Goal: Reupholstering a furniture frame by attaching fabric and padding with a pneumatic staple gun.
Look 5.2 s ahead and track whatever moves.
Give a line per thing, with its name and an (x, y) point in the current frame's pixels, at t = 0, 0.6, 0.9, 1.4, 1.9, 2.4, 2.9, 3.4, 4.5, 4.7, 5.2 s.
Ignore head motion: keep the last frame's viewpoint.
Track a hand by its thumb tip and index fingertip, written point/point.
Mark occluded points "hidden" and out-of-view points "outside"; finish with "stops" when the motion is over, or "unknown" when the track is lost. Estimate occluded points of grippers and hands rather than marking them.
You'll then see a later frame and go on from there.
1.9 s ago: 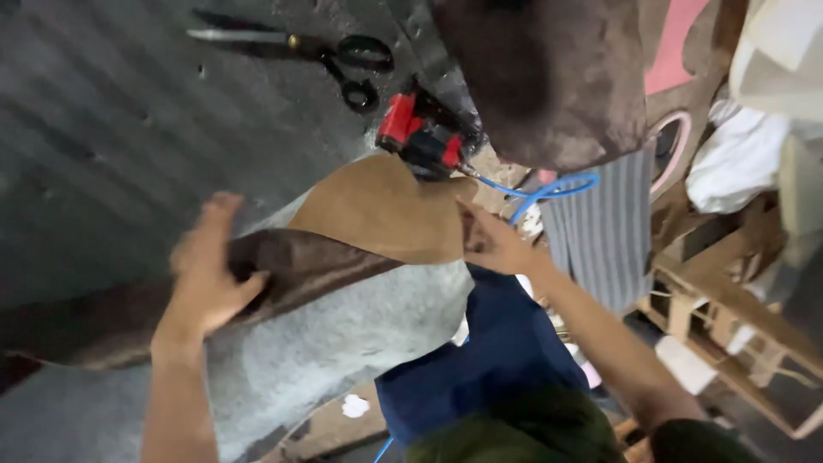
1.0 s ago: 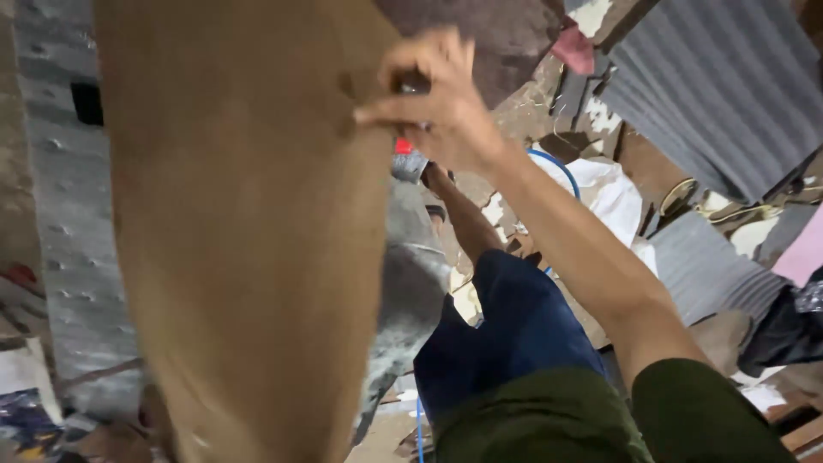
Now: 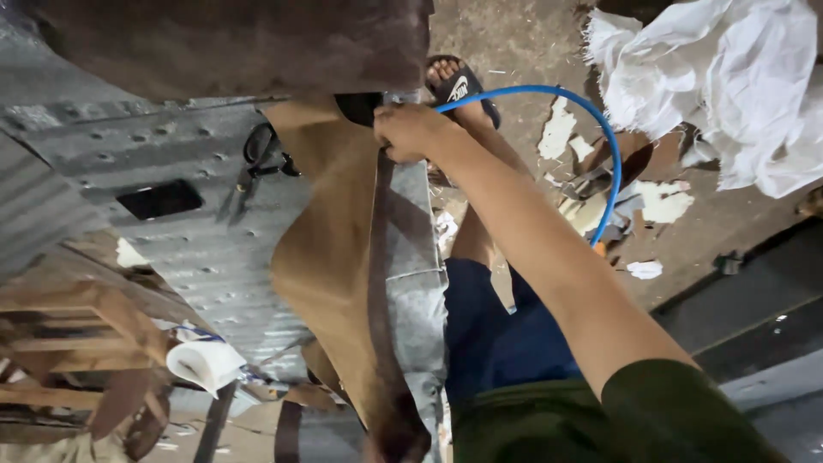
brown fabric with tan backing: (337, 257) (343, 238) (336, 253) (344, 238) (344, 231) (347, 239) (342, 236) (341, 235) (344, 228) (344, 233) (345, 236)
left hand: (368, 442)/(334, 430) (399, 307)/(371, 295) (407, 320)/(391, 303) (404, 317)/(393, 293) (408, 312)/(398, 287) (408, 313)/(398, 288) (404, 316)/(396, 293) (409, 311)/(396, 286) (410, 316)/(402, 287) (410, 321)/(404, 290) (412, 333)/(401, 294)
right hand: (391, 155)/(385, 143) (405, 185)/(427, 174) (350, 180)/(365, 177) (393, 156)/(399, 150) (421, 163)/(421, 168) (386, 174)/(393, 170) (376, 170)/(382, 123) (386, 166)/(393, 156) (389, 182)/(387, 170) (392, 174)/(391, 172) (407, 188)/(392, 175)

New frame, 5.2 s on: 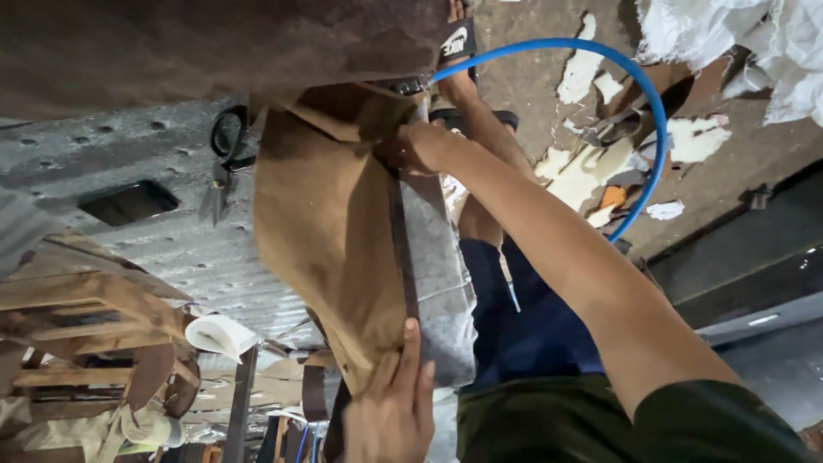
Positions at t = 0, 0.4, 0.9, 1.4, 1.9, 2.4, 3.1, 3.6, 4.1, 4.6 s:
brown fabric with tan backing: (337, 244) (367, 272) (371, 250) (380, 260) (379, 251) (382, 249) (376, 246) (374, 252) (372, 259) (380, 244)
red pneumatic staple gun: (363, 97) (363, 97) (363, 97) (363, 97) (363, 97) (363, 97) (363, 97) (363, 97) (361, 88) (467, 120)
left hand: (427, 368)/(410, 322) (399, 186)/(393, 168) (406, 189)/(400, 147) (412, 190)/(403, 152) (409, 184)/(399, 151) (412, 179)/(401, 152) (407, 183)/(398, 154) (408, 183)/(403, 155) (411, 187)/(409, 148) (412, 185)/(399, 135)
right hand: (404, 168)/(384, 154) (401, 160)/(397, 139) (423, 133)/(399, 124) (350, 113)/(335, 89) (344, 118)/(333, 51) (326, 122)/(309, 102) (384, 115)/(369, 92) (386, 119)/(365, 82) (320, 157)/(320, 100) (501, 193)/(504, 181)

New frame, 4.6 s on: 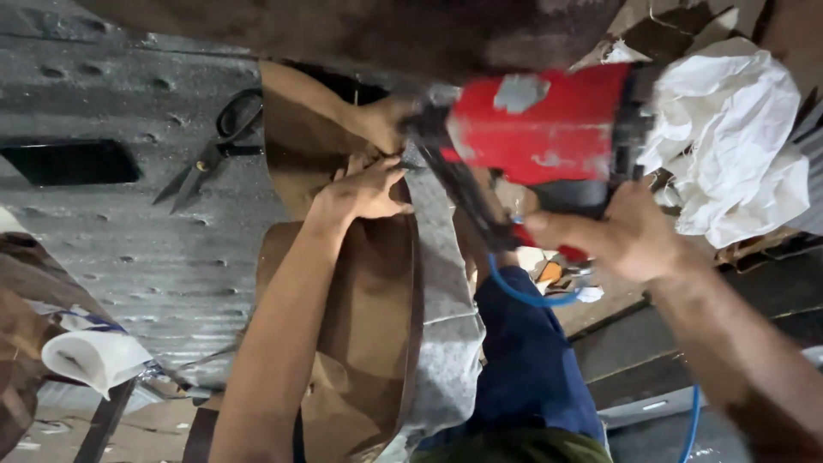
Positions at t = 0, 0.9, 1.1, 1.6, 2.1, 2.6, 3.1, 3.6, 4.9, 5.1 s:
brown fabric with tan backing: (363, 270) (356, 267) (357, 266) (360, 271) (340, 255) (334, 286) (321, 343) (327, 360) (339, 315) (337, 308)
red pneumatic staple gun: (540, 148) (453, 154) (454, 154) (448, 151) (395, 130) stops
left hand: (411, 216)/(404, 168) (404, 221)/(397, 178) (405, 219)/(395, 178) (408, 223)/(397, 182) (426, 370)/(369, 342) (402, 451)/(388, 447) outside outside (419, 443)/(408, 453) (418, 445)/(408, 455)
right hand: (546, 224)/(543, 216) (474, 170)/(487, 173) (475, 170)/(473, 170) (468, 166)/(467, 153) (412, 159)/(416, 92) (438, 205)/(427, 160) (430, 414)/(438, 348) (438, 411)/(439, 344) (417, 450)/(428, 369) (463, 289)/(474, 255)

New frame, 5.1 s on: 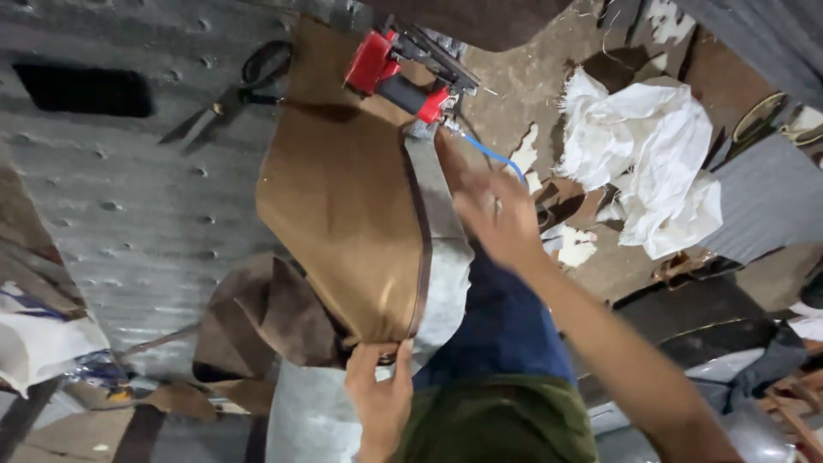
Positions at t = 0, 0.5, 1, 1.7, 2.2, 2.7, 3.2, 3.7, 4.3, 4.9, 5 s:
brown fabric with tan backing: (345, 219) (336, 193) (338, 199) (333, 206) (335, 205) (337, 201) (338, 200) (339, 199) (341, 191) (346, 199) (347, 192)
red pneumatic staple gun: (403, 77) (392, 57) (456, 118) (448, 111) (452, 115) (454, 118) (458, 134) (464, 150) (470, 161) (479, 191) (487, 195)
right hand: (458, 203)/(468, 179) (393, 108)/(405, 43) (468, 138)/(488, 133) (453, 127)/(473, 127) (457, 136)/(480, 133) (460, 141)/(478, 142) (467, 152)/(480, 145) (475, 168)/(505, 168) (485, 185)/(502, 183) (501, 216)/(523, 209) (515, 229)/(531, 217)

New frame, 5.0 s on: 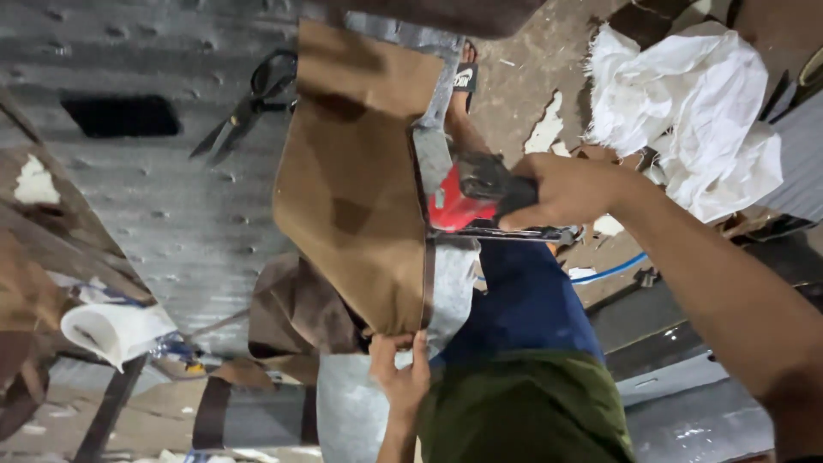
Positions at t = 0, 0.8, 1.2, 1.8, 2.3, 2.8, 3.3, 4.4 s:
brown fabric with tan backing: (352, 199) (362, 207) (371, 222) (378, 222) (387, 233) (385, 229) (391, 237) (378, 224)
red pneumatic staple gun: (482, 198) (491, 231) (490, 288) (515, 294) (497, 321) (503, 336) (472, 371) (653, 386)
left hand: (421, 334)/(411, 343) (422, 334)/(413, 344) (421, 335)/(411, 345) (424, 335)/(413, 347) (421, 336)/(409, 347) (417, 342)/(410, 350) (421, 339)/(410, 350) (288, 269)/(300, 259)
right hand: (510, 232)/(529, 215) (516, 270)/(536, 247) (516, 318)/(502, 282) (539, 333)/(530, 286) (517, 353)/(513, 321) (528, 372)/(514, 329) (507, 403)/(484, 354) (636, 401)/(659, 399)

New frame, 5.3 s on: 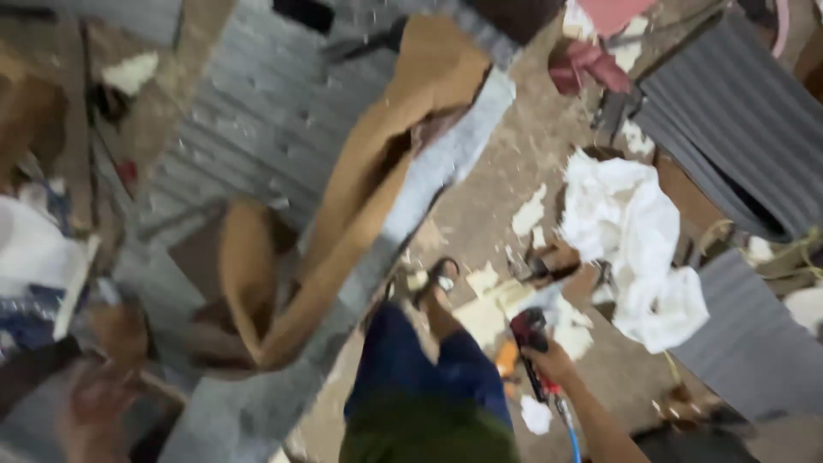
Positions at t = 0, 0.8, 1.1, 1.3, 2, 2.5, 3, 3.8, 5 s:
brown fabric with tan backing: (341, 212) hidden hidden hidden (346, 210) (333, 218) (343, 220) (341, 215) (371, 163)
red pneumatic staple gun: (535, 345) (457, 287) (434, 271) (433, 263) (400, 296) (400, 296) hidden hidden (423, 275)
right hand: (525, 346)/(538, 337) (456, 277)/(467, 266) (434, 275)/(437, 260) (429, 270)/(429, 258) (351, 276)/(385, 264) (347, 276)/(369, 257) (354, 279)/(366, 255) (355, 283)/(371, 259) (407, 289)/(425, 276)

